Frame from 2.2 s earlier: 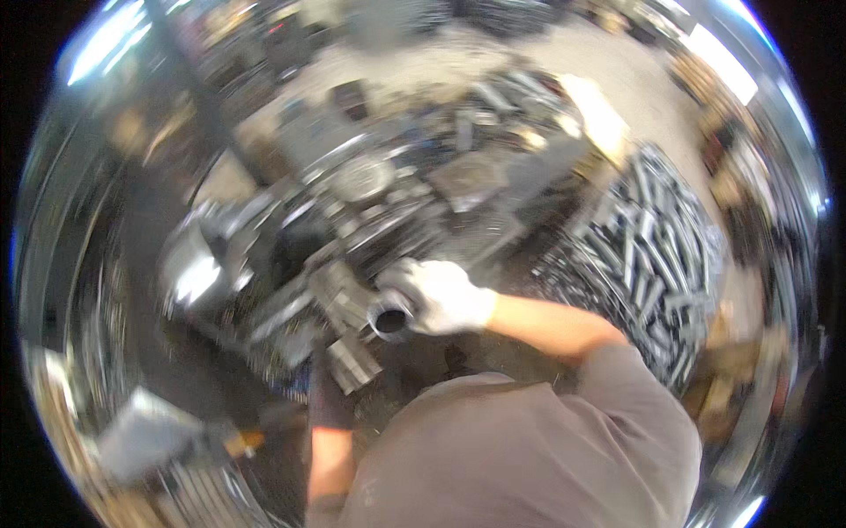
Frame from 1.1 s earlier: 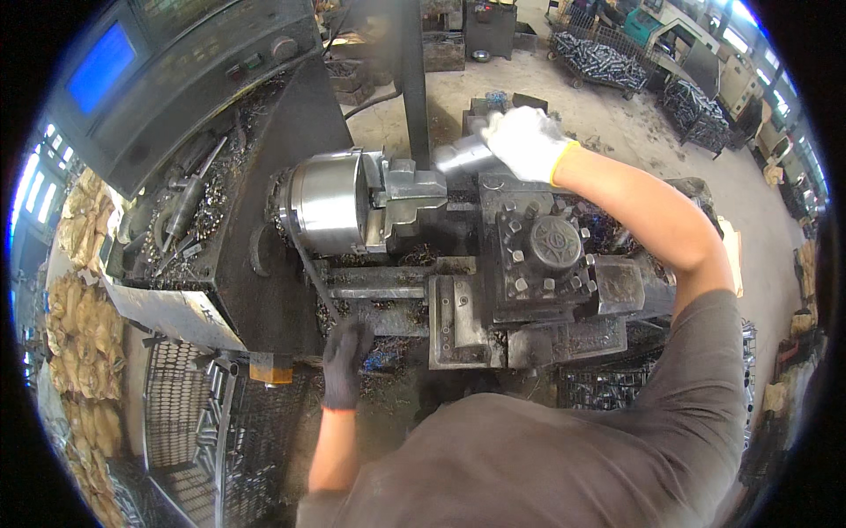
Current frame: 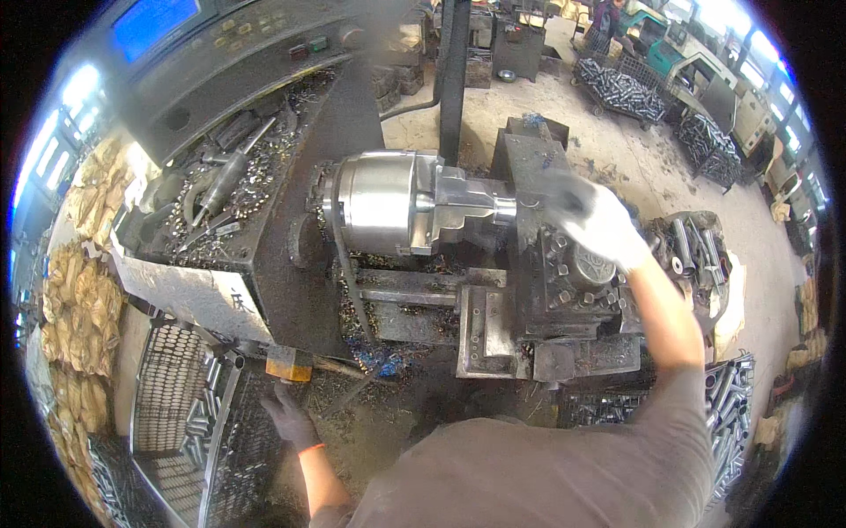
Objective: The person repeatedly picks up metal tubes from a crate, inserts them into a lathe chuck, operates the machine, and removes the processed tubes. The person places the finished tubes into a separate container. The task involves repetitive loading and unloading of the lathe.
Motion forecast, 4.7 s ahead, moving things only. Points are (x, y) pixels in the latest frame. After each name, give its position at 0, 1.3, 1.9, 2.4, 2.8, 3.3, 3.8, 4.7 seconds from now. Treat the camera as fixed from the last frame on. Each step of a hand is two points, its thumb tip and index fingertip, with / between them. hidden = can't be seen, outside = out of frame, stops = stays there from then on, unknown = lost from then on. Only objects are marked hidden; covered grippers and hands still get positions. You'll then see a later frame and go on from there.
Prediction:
flared steel tube: hidden hidden hidden hidden (241, 467) (256, 460) (244, 420) outside
flared steel tube: hidden hidden hidden (230, 434) (230, 434) (230, 434) (230, 434) outside
left hand: (282, 384)/(266, 381) outside outside outside outside (217, 527)/(214, 527) outside outside
right hand: (547, 213)/(547, 177) (372, 495)/(363, 488) outside/(346, 523) (205, 456)/(200, 455) (255, 466)/(256, 456) (271, 463)/(273, 455) (247, 422)/(252, 422) outside

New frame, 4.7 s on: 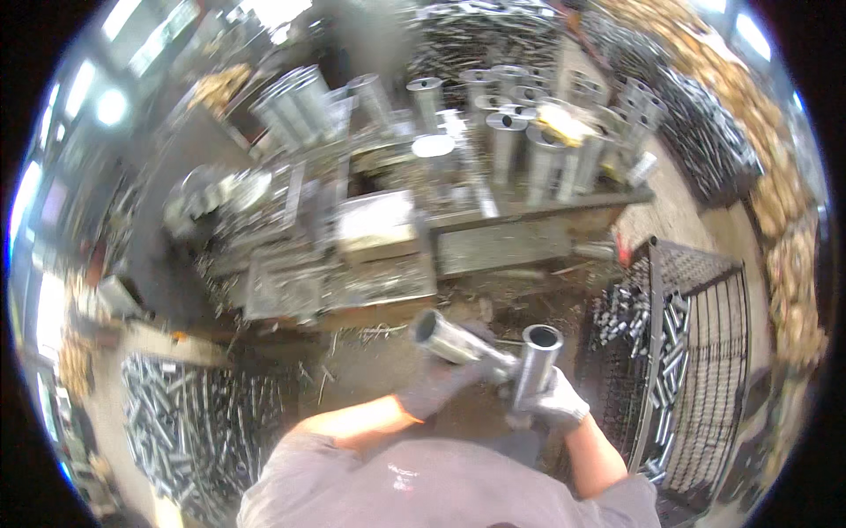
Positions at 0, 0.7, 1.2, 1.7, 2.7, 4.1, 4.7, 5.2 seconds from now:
flared steel tube: hidden (244, 184) (244, 184) (244, 184) (186, 160) (265, 277) (254, 282) (254, 282)
flared steel tube: (456, 343) (249, 270) (224, 264) stops
flared steel tube: (535, 370) (313, 291) (281, 279) (281, 279) (281, 279) (248, 301) (218, 322) (182, 275)
split steel sleeve half: hidden hidden hidden hidden (241, 148) (230, 298) (225, 325) (198, 293)
split steel sleeve half: hidden hidden hidden hidden (244, 135) (236, 289) (244, 299) (170, 277)
left hand: (495, 368)/(487, 334) (283, 287)/(273, 267) (239, 250)/(227, 219) (206, 208)/(205, 169) (194, 198)/(173, 178) (273, 318)/(257, 283) (201, 300)/(228, 297) (220, 261)/(243, 258)
right hand: (523, 406)/(511, 377) (293, 312)/(298, 275) (269, 155)/(258, 122) (271, 146)/(275, 140) (232, 153)/(228, 132) (287, 306)/(301, 273) (266, 314)/(272, 301) (184, 314)/(212, 283)

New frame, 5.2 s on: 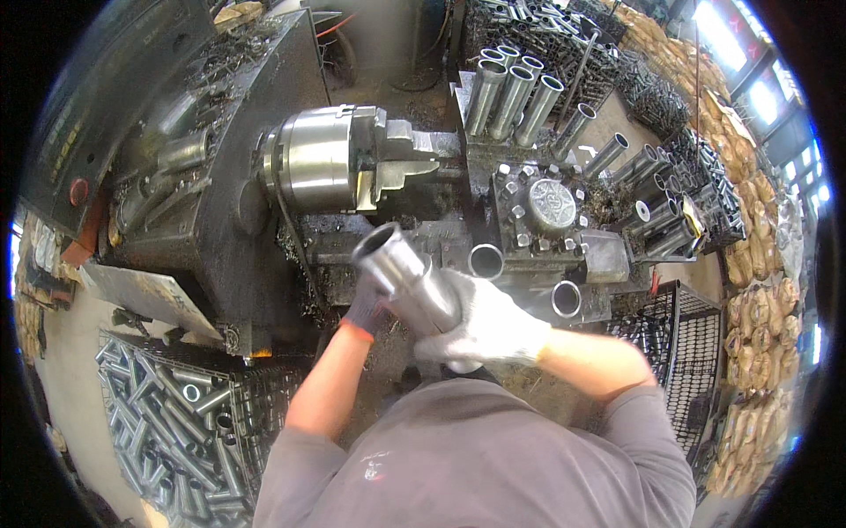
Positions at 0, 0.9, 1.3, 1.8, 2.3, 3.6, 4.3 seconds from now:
flared steel tube: (560, 301) (560, 301) (560, 301) (560, 301) (560, 301) outside outside
flared steel tube: (410, 284) (448, 162) (451, 158) (451, 158) (451, 158) hidden hidden
left hand: (381, 247)/(408, 246) (234, 367)/(255, 376) (244, 365)/(246, 362) (133, 150)/(100, 133) (397, 368)/(392, 347) outside outside/(609, 525)
right hand: (422, 349)/(428, 292) (462, 192)/(471, 177) (475, 161)/(475, 122) (629, 270)/(633, 253) (575, 328)/(581, 289) outside outside

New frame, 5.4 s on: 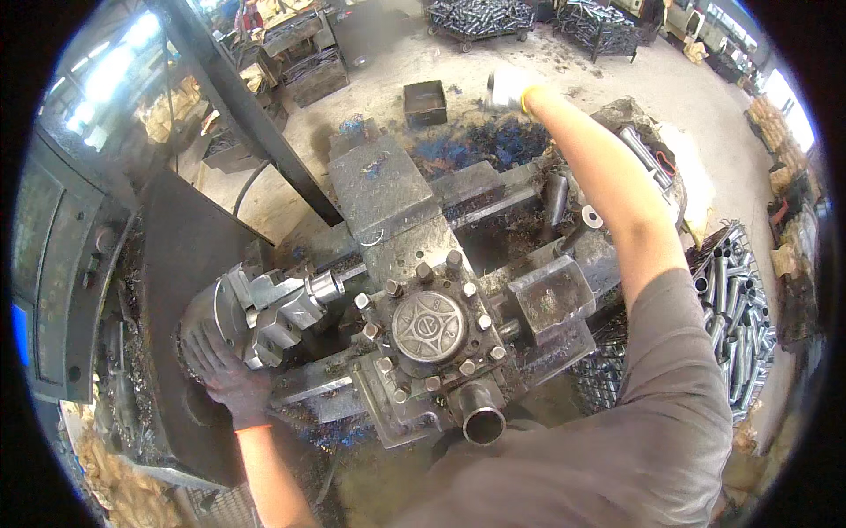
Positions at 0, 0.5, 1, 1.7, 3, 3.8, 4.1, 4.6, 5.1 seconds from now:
flared steel tube: (325, 285) (325, 285) (342, 281) (305, 442) (669, 465) hidden hidden hidden hidden
flared steel tube: (480, 413) (480, 413) (480, 413) (480, 413) (480, 413) (480, 413) (466, 407) (334, 454) (292, 404)
split steel sleeve half: hidden hidden hidden (321, 424) hidden (386, 472) (395, 480) (331, 447) (329, 401)
split steel sleeve half: hidden hidden hidden (327, 414) hidden (400, 401) (400, 401) (393, 387) (314, 382)
left hand: (254, 347)/(205, 324) (234, 310)/(198, 274) (232, 304)/(198, 280) (309, 411)/(331, 390) (393, 405)/(391, 373) (356, 445)/(380, 424) (376, 456)/(407, 444) (294, 418)/(323, 401) (381, 365)/(387, 344)
right hand: (487, 117)/(497, 106) (419, 171)/(431, 167) (348, 301)/(358, 282) (365, 432)/(359, 403) (643, 463)/(640, 466) (554, 431)/(579, 378) (441, 420)/(452, 390) (391, 409)/(399, 380) (344, 426)/(294, 341)

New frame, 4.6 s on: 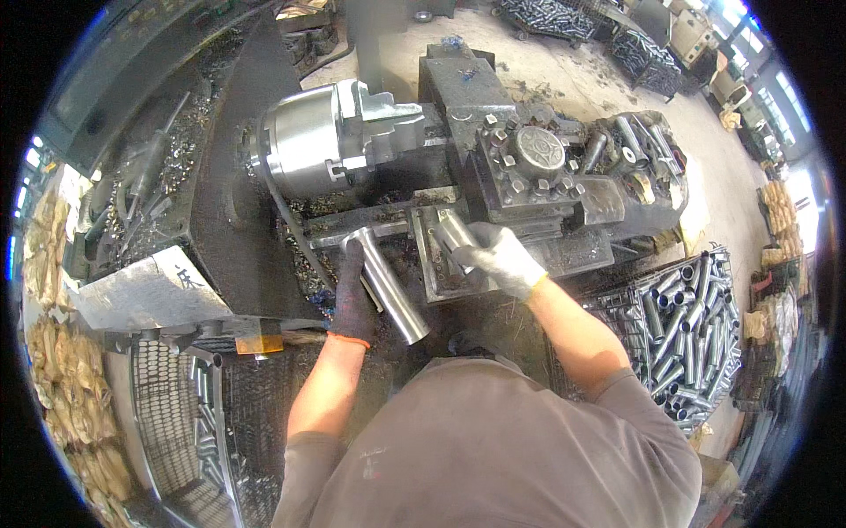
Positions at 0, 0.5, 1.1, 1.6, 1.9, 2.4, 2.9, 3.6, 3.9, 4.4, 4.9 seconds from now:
flared steel tube: (389, 286) (468, 134) (427, 130) (418, 115) (433, 121) (433, 121) (433, 121) hidden hidden hidden hidden
split steel sleeve half: (374, 290) (479, 161) (431, 137) hidden hidden hidden hidden hidden hidden hidden hidden
split steel sleeve half: (456, 238) (484, 132) (431, 124) hidden hidden hidden hidden hidden hidden hidden hidden
left hand: (355, 238)/(378, 239) (443, 221)/(446, 210) (303, 331)/(311, 323) (255, 365)/(265, 348) (263, 365)/(239, 366) (233, 47)/(190, 24) (390, 377)/(375, 370) (626, 494)/(618, 491) (637, 482)/(642, 477) outside outside
right hand: (451, 257)/(455, 240) (484, 189)/(467, 105) (449, 151)/(438, 131) (430, 138)/(412, 117) (465, 116)/(456, 86) (496, 292)/(480, 268) (441, 358)/(423, 346) outside outside outside outside

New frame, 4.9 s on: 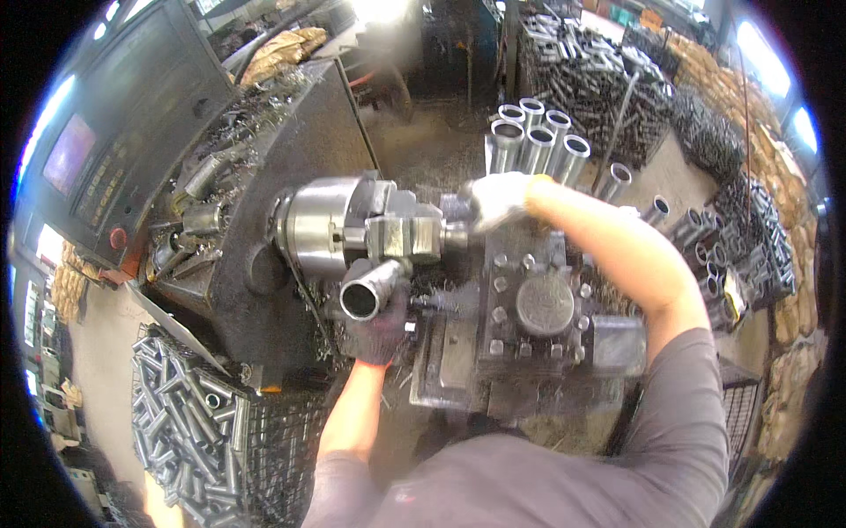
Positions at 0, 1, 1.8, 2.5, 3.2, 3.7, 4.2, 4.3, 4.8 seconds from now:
flared steel tube: (374, 289) (438, 374) (453, 336) (432, 325) (418, 351) (493, 210) (460, 236) (458, 232) (467, 230)
flared steel tube: (455, 234) (512, 219) (443, 425) (530, 413) stops
split steel sleeve half: hidden (555, 234) (403, 407) (432, 393) (407, 363) (503, 219) hidden hidden hidden
split steel sleeve half: hidden (569, 215) (440, 382) (440, 382) (420, 359) (504, 204) hidden hidden hidden
left hand: (408, 286)/(384, 269) (425, 413)/(417, 363) (391, 381)/(411, 374) (442, 341)/(423, 301) (361, 362)/(408, 338) (358, 241)/(351, 178) (431, 374)/(429, 351) (448, 383)/(443, 355) (259, 398)/(278, 403)
right hand: (474, 237)/(470, 214) (543, 285)/(567, 232) (437, 455)/(445, 421) (471, 447)/(477, 431) (396, 404)/(429, 380) (532, 227)/(518, 189) (477, 264)/(476, 235) (471, 262)/(468, 231) (467, 238)/(475, 200)

